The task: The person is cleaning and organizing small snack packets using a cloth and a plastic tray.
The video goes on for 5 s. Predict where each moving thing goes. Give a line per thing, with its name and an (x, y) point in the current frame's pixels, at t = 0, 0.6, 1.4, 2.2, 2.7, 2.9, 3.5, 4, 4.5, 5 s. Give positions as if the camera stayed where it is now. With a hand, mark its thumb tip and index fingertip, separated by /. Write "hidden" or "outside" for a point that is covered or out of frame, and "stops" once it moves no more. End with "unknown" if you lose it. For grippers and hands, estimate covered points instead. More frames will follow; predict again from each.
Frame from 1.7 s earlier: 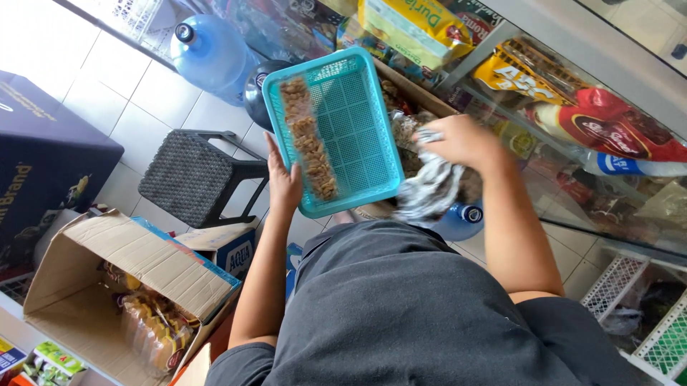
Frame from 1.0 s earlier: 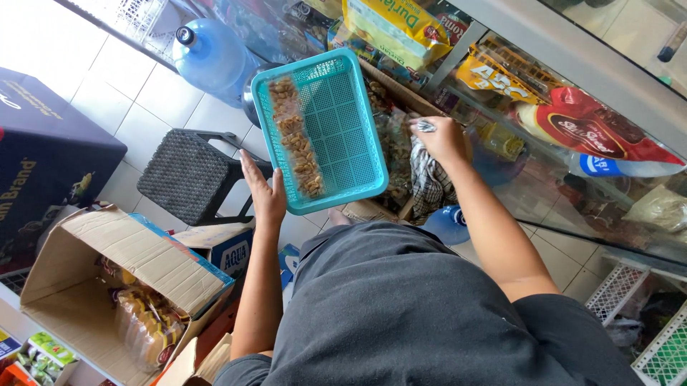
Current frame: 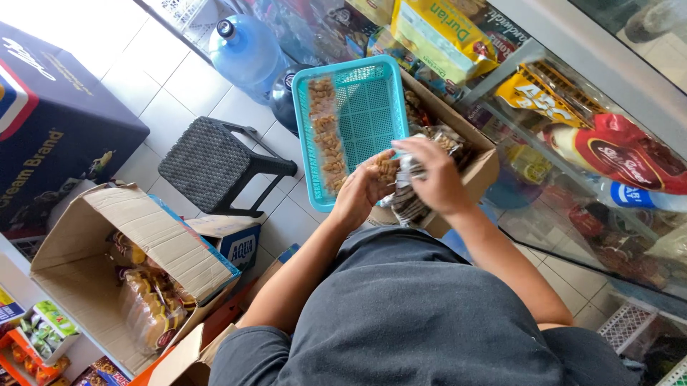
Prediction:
black and white checked cloth: (408, 191) (382, 146) (372, 149) (496, 218) (481, 191) (467, 215) (435, 176) (436, 206) (423, 182) (399, 161)
small clear packet of brown snacks: (386, 172) (359, 89) (342, 89) (354, 85) stops
small clear packet of brown snacks: hidden hidden hidden (445, 147) (464, 155) (441, 181) (385, 181) (410, 161) (375, 163) (360, 98)
left hand: (371, 165)/(388, 150) (326, 114)/(317, 88) (323, 109)/(321, 82) (342, 118)/(343, 95) (381, 154)/(385, 138) (429, 181)/(443, 157) (378, 162)/(399, 151) (396, 169)/(399, 148) (376, 174)/(384, 148) (332, 148)/(313, 119)
right hand: (401, 163)/(394, 145) (371, 91)/(373, 82) (358, 90)/(364, 80) (491, 179)/(475, 159) (473, 161)/(483, 154) (453, 191)/(455, 181) (417, 195)/(403, 187) (416, 175)/(414, 160) (388, 165)/(387, 145) (368, 96)/(378, 81)

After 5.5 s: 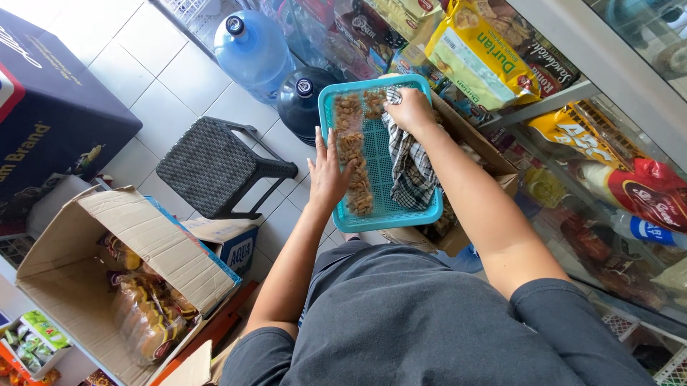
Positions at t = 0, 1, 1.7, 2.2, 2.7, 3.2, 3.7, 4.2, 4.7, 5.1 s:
black and white checked cloth: (410, 163) (471, 221) (504, 243) (479, 184) (463, 225) (471, 182) (432, 180) (426, 183) (529, 222) (485, 195)
small clear packet of brown snacks: hidden hidden (476, 216) (436, 205) (429, 204) (421, 199) (393, 142) (378, 125) stops
left hand: (353, 162)/(328, 128) (375, 162)/(360, 127) (451, 198)/(453, 169) (416, 189)/(425, 182) (414, 196)/(419, 169) (413, 195)/(419, 183) (373, 167)/(363, 138) (369, 180)/(362, 148) (402, 193)/(403, 174) (423, 209)/(427, 195)
right hand: (384, 104)/(394, 100) (457, 193)/(479, 201) (488, 215)/(491, 208) (441, 210)/(446, 184) (446, 215)/(438, 200) (423, 208)/(422, 179) (402, 142)/(405, 140) (395, 139)/(418, 122) (570, 207)/(563, 193) (489, 181)/(513, 163)

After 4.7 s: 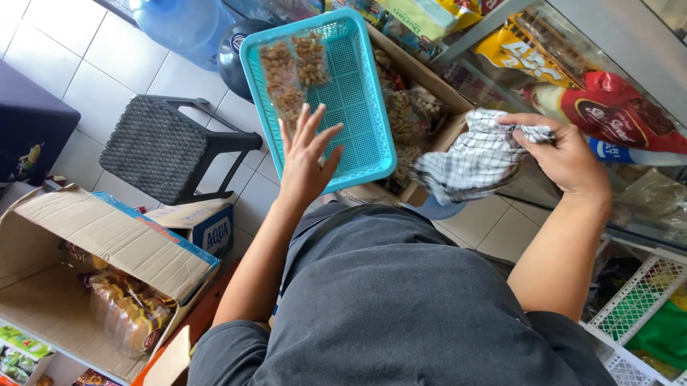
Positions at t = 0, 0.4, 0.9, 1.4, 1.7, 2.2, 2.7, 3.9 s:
black and white checked cloth: (474, 159) (436, 139) (421, 143) (424, 184) (378, 157) (384, 172) (392, 170) (491, 193)
small clear packet of brown snacks: hidden hidden hidden (377, 152) (358, 156) (344, 159) (330, 130) (329, 90)
left hand: (343, 149)/(340, 127) (368, 162)/(370, 146) (352, 167)/(351, 150) (369, 155)/(374, 128) (351, 149)/(359, 136) (327, 155)/(338, 151) (324, 134)/(317, 112) (287, 75)/(261, 33)
right hand: (512, 135)/(504, 121) (439, 124)/(459, 100) (407, 101)/(413, 90) (403, 157)/(400, 143) (373, 147)/(384, 123) (380, 145)/(377, 120) (387, 148)/(392, 138) (500, 158)/(522, 149)

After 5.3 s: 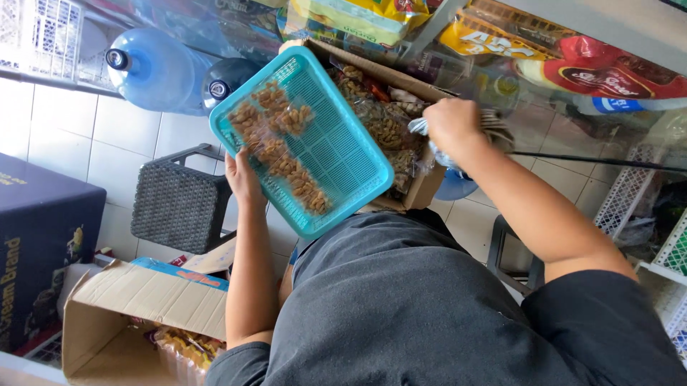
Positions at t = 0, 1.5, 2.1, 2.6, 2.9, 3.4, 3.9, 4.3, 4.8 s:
teal perforated plastic tray: (302, 142) (292, 156) (292, 156) (292, 156) (292, 156) (292, 156) (300, 144) (285, 146) (206, 182)
black and white checked cloth: (456, 137) (335, 170) (377, 194) (388, 181) (365, 178) (351, 181) (459, 173) (477, 155) (420, 155)
small clear packet of brown snacks: hidden hidden (327, 190) (339, 159) (312, 144) (299, 141) (190, 190) stops
left hand: (243, 149)/(244, 139) (303, 165)/(304, 146) (344, 171)/(349, 152) (314, 145)/(299, 118) (300, 144)/(290, 107) (303, 151)/(294, 118) (276, 165)/(220, 159) (262, 190)/(263, 185) (200, 234)/(200, 229)
right hand: (443, 124)/(442, 126) (317, 196)/(305, 188) (361, 185)/(359, 171) (373, 150)/(375, 143) (342, 142)/(339, 128) (317, 143)/(325, 129) (438, 132)/(453, 119) (460, 113)/(486, 122) (351, 174)/(360, 167)

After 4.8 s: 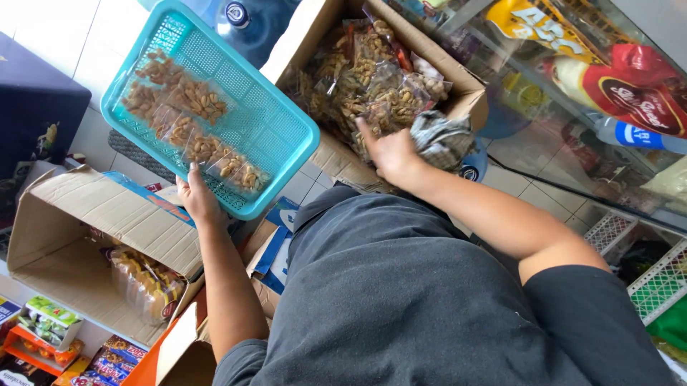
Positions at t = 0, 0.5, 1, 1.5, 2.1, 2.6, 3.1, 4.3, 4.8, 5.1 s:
teal perforated plastic tray: (210, 109) (206, 119) (205, 112) (211, 110) (194, 116) (190, 116) (192, 127) (187, 123) (190, 114) (193, 113)
black and white checked cloth: (442, 139) (465, 140) (429, 137) (447, 121) (451, 128) (455, 148) (393, 95) (405, 111) (414, 152) (416, 156)
clear packet of pale yellow snacks: hidden hidden hidden (412, 86) (396, 71) (416, 108) (425, 88) stops
left hand: (192, 165)/(192, 159) (190, 173)/(191, 167) (189, 168)/(192, 166) (193, 166)/(194, 162) (182, 175)/(184, 169) (178, 174)/(180, 168) (180, 186)/(180, 178) (175, 180)/(175, 173) (178, 170)/(180, 167) (180, 169)/(182, 167)
right hand: (365, 142)/(375, 137) (435, 113)/(452, 83) (410, 103)/(383, 94) (388, 120)/(364, 92) (406, 113)/(410, 101) (419, 123)/(437, 93) (335, 119)/(330, 81) (363, 87)/(374, 47) (374, 143)/(382, 118) (378, 137)/(372, 119)

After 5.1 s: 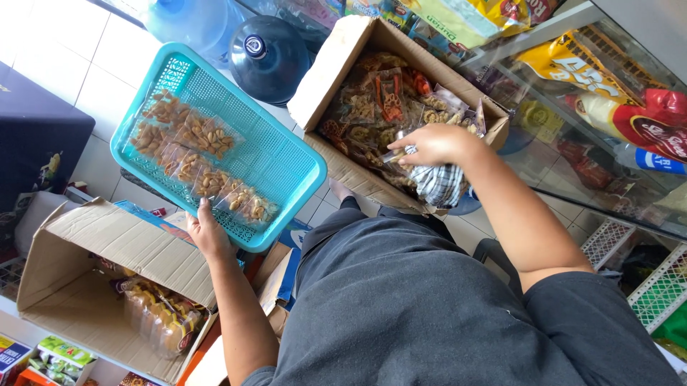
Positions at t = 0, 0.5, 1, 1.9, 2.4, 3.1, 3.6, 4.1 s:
teal perforated plastic tray: (218, 147) (220, 147) (234, 146) (233, 161) (256, 153) (339, 142) (321, 143) outside
black and white checked cloth: (438, 180) (402, 151) (420, 176) (414, 143) (444, 173) (422, 145) (420, 177) (543, 247)
left hand: (203, 201)/(205, 198) (204, 202)/(207, 199) (216, 198)/(216, 192) (216, 211)/(215, 203) (224, 202)/(228, 199) (285, 174)/(283, 158) (265, 176)/(260, 159) outside
right hand: (400, 162)/(392, 144) (374, 117)/(389, 93) (390, 164)/(375, 135) (388, 97)/(379, 68) (425, 134)/(415, 119) (356, 140)/(353, 101) (365, 144)/(379, 109) (522, 205)/(516, 176)

